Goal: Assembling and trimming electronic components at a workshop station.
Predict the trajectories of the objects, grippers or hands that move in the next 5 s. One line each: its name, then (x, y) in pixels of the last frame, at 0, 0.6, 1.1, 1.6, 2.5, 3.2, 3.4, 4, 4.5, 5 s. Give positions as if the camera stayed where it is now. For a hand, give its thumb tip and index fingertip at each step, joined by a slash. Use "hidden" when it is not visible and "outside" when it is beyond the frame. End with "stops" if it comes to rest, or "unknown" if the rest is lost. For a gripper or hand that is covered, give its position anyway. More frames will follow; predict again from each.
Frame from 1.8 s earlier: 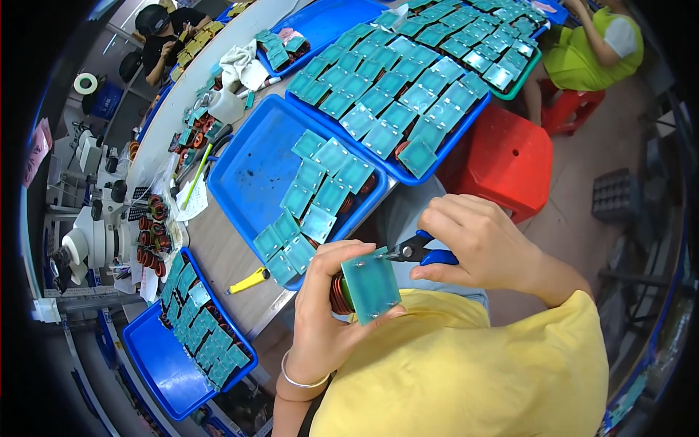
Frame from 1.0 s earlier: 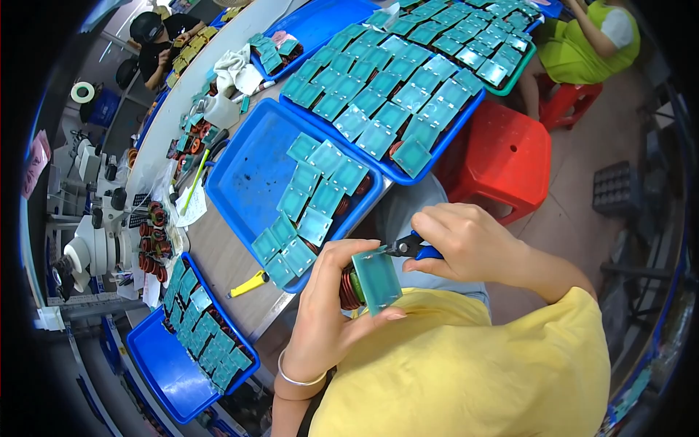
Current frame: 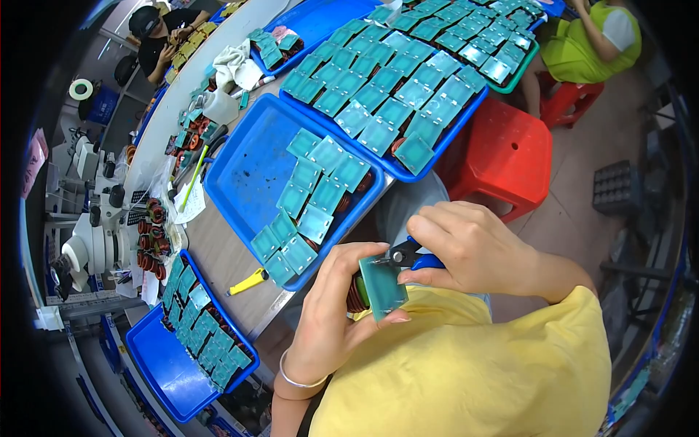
blue-handled flush cutters: (408, 256) (417, 286) (417, 293) (424, 273) (415, 259) (386, 293) (313, 328) (228, 268) (245, 304) (270, 290)
green board with copper coil: (380, 285) (373, 273) (377, 278) (387, 259) (350, 172) stops
green board with copper coil: (200, 296) (200, 296) (200, 296) (200, 296) (200, 296) (199, 287) (199, 285) (181, 357) (213, 391) (222, 380)
blue tray of green boards: (206, 323) (206, 323) (206, 323) (206, 323) (206, 323) (206, 323) (206, 323) (206, 323) (212, 324) (224, 312)
left hand: (423, 325)/(377, 249) (411, 311)/(366, 239) (410, 312)/(369, 244) (408, 288)/(375, 231) (228, 255)/(202, 241) (219, 299)/(203, 283) (217, 293)/(204, 280) (182, 360)/(176, 354) (215, 393)/(213, 392) (222, 388)/(221, 381)
right hand: (405, 283)/(423, 236) (416, 311)/(434, 263) (417, 318)/(435, 270) (417, 298)/(429, 257) (411, 270)/(420, 259) (379, 308)/(383, 291) (311, 338)/(304, 325) (240, 274)/(235, 262) (247, 317)/(249, 308) (269, 305)/(272, 293)

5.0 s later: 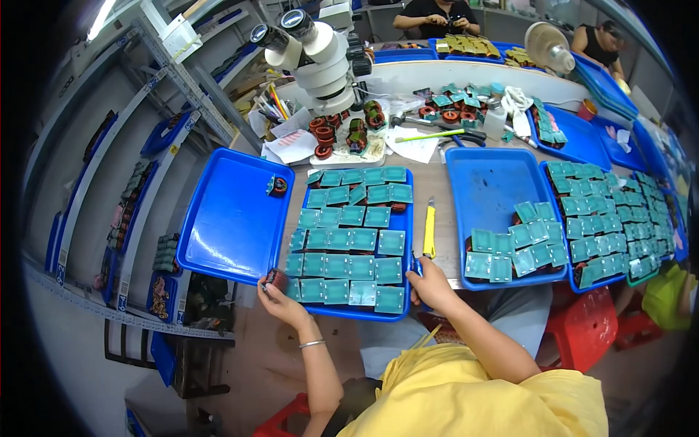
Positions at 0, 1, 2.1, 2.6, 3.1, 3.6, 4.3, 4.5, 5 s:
blue-handled flush cutters: (416, 267) (435, 284) (534, 315) (524, 318) (526, 322) (531, 322) (527, 326) (531, 329) (541, 329)
green board with copper coil: (273, 281) (281, 296) (499, 327) (491, 330) (488, 324) (497, 338) (489, 335) (490, 339) (491, 349)
blue tray of green boards: (349, 240) (364, 242) (371, 241) stops
nearly empty blue tray: (236, 217) (266, 234) (274, 229) stops
left hand: (264, 287)/(264, 279) (260, 288)/(272, 285) (495, 347)/(492, 306) (484, 359)/(472, 319) (479, 344)/(472, 316) (481, 343)/(490, 320) (489, 370)/(471, 314) (495, 375)/(467, 314) (484, 388)/(479, 317)
right hand: (406, 275)/(410, 270) (426, 292)/(427, 277) (506, 344)/(507, 298) (492, 347)/(500, 311) (487, 348)/(506, 307) (507, 351)/(503, 309) (489, 358)/(503, 312) (499, 358)/(505, 316) (505, 338)/(513, 330)

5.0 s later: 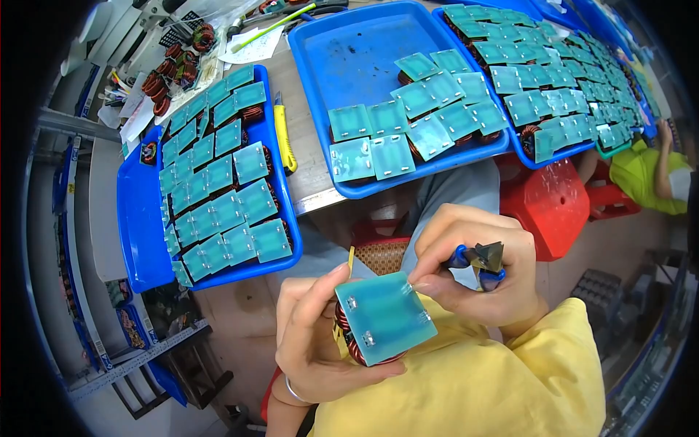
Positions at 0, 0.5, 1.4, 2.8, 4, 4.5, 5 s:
blue-handled flush cutters: (481, 261) (476, 266) (488, 132) hidden (530, 187) (491, 309) (502, 325)
yellow utility knife: (284, 137) (284, 137) (284, 137) (299, 146) (498, 212) (460, 312) (473, 322)
green board with copper coil: (383, 318) (391, 310) (343, 293) (283, 287) (351, 288) (384, 310) (400, 318)
left hand: (407, 361)/(341, 264) (408, 349)/(348, 270) (372, 348)/(335, 247) (328, 307)/(248, 251) (380, 340)/(364, 241) (409, 353)/(366, 269) (421, 346)/(388, 280)
right hand: (411, 287)/(422, 273) (418, 279)/(421, 267) (462, 137)/(450, 135) (307, 123)/(298, 124) (473, 220)/(478, 142) (457, 336)/(434, 296) (469, 321)/(455, 285)

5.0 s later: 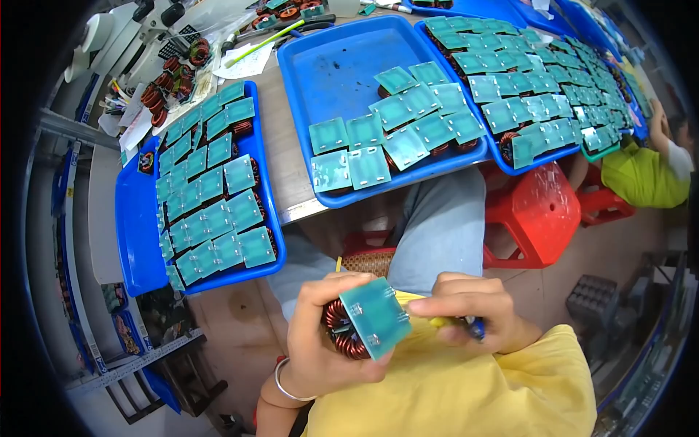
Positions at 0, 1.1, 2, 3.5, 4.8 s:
blue-handled flush cutters: (473, 326) (465, 302) (463, 315) (428, 248) (394, 122)
yellow utility knife: (439, 321) (434, 289) (424, 306) (421, 253) (380, 120)
green board with copper coil: (371, 318) (383, 330) (356, 306) hidden (135, 171)
green board with copper coil: (257, 247) (257, 247) (257, 247) (257, 247) (245, 255)
left hand: (395, 347)/(358, 280) (399, 346)/(365, 302) (381, 336)/(340, 270) (156, 174)/(156, 146) (264, 286)/(230, 233)
right hand: (440, 322)/(424, 285) (422, 314)/(406, 278) (422, 319)/(401, 290) (414, 254)/(406, 230) (407, 132)/(387, 108)

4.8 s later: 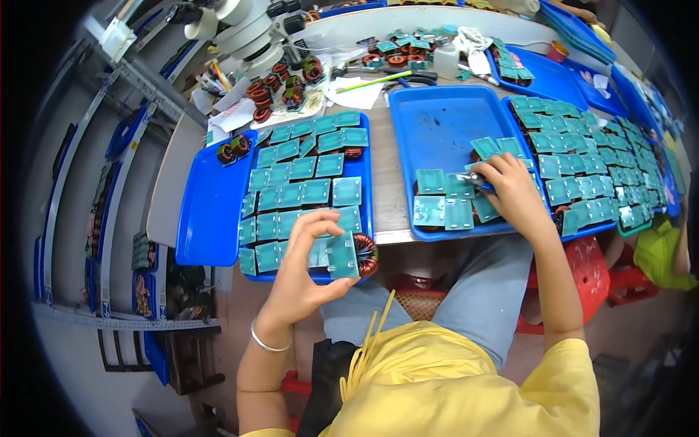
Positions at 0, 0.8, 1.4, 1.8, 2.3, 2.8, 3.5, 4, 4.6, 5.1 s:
blue-handled flush cutters: (479, 181) (496, 277) (500, 264) (397, 334) (378, 351) (388, 352) (477, 275) (499, 254) (511, 255) (520, 257)
yellow utility knife: (470, 177) (497, 181) stops
green board with copper coil: (351, 256) (443, 302) (417, 256) (306, 91) (311, 89) stops
green board with copper coil: (348, 220) (348, 220) (348, 220) (348, 220) (348, 220) (348, 220) (392, 243) (439, 287) (440, 275) (442, 279)
left hand: (356, 286)/(342, 234) (432, 319)/(433, 286) (390, 253)/(411, 239) (321, 94)/(306, 81) (307, 100)/(316, 78) (358, 207)/(357, 174) (396, 263)/(366, 200) (442, 322)/(412, 229) (419, 296)/(426, 250) (411, 282)/(437, 259)
right hand: (487, 191)/(477, 169) (466, 316)/(456, 270) (472, 285)/(466, 264) (392, 345)/(370, 330) (380, 361)/(361, 353) (393, 362)/(372, 352) (465, 291)/(451, 274) (465, 288)/(452, 243) (459, 288)/(471, 242) (463, 285)/(481, 241)

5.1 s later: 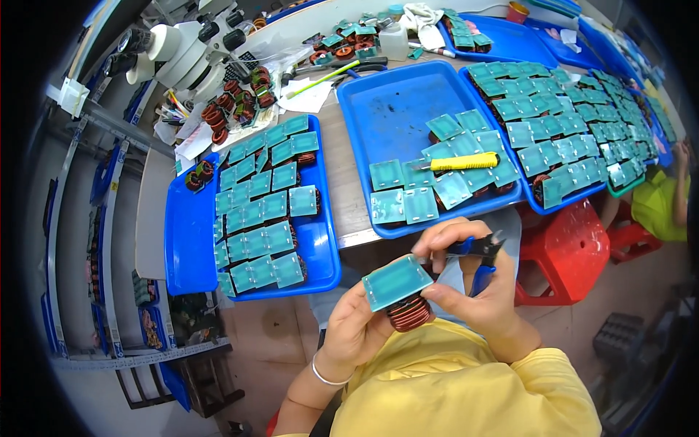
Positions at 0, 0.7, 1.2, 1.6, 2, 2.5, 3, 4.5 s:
blue-handled flush cutters: (482, 255) (476, 294) (472, 275) (446, 310) (447, 322) (455, 319) (469, 332) (483, 312)
green board with copper coil: (399, 286) (394, 294) (392, 279) (383, 291) (389, 309) (401, 308) (438, 319) (440, 346)
left hand: (368, 291)/(399, 261) (399, 330)/(393, 252) (355, 279)/(396, 248) (418, 337)/(370, 248) (430, 350)/(372, 266) (436, 342)/(397, 269) (456, 359)/(438, 279) (457, 376)/(439, 306)
right hand: (419, 292)/(431, 242) (409, 329)/(432, 267) (460, 299)/(460, 257) (437, 341)/(458, 287) (444, 342)/(462, 300) (446, 341)/(473, 300) (454, 359)/(481, 308) (467, 337)/(500, 296)

